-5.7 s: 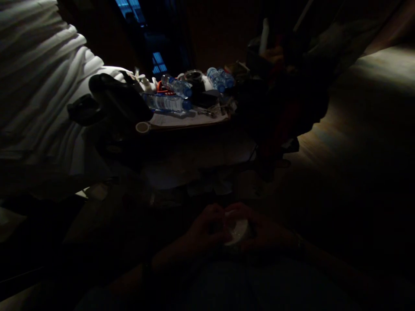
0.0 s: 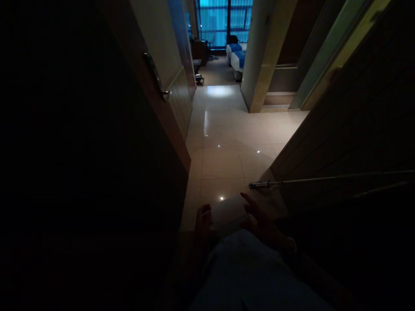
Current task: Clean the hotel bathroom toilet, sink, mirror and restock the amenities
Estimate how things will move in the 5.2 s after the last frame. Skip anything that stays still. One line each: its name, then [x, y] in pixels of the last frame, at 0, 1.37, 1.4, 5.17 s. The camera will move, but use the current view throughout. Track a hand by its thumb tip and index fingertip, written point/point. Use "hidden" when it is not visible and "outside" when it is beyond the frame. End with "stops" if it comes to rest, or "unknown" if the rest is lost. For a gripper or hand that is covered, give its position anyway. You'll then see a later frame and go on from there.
white toilet paper roll: [228, 216] [257, 116] [257, 115] [350, 79]
left hand: [217, 207]/[217, 201] [257, 112]/[256, 113] [258, 111]/[257, 112] [351, 76]/[351, 82]
right hand: [239, 221]/[240, 193] [255, 124]/[262, 114] [256, 123]/[263, 113] unknown

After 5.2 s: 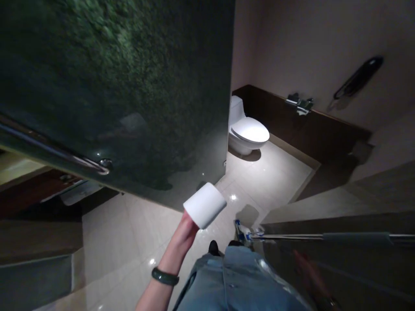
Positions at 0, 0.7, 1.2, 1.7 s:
white toilet paper roll: [205, 206] [273, 137] [269, 104] [271, 99]
left hand: [206, 210]/[203, 199] [263, 127]/[263, 133] [267, 104]/[266, 102] [271, 95]/[271, 97]

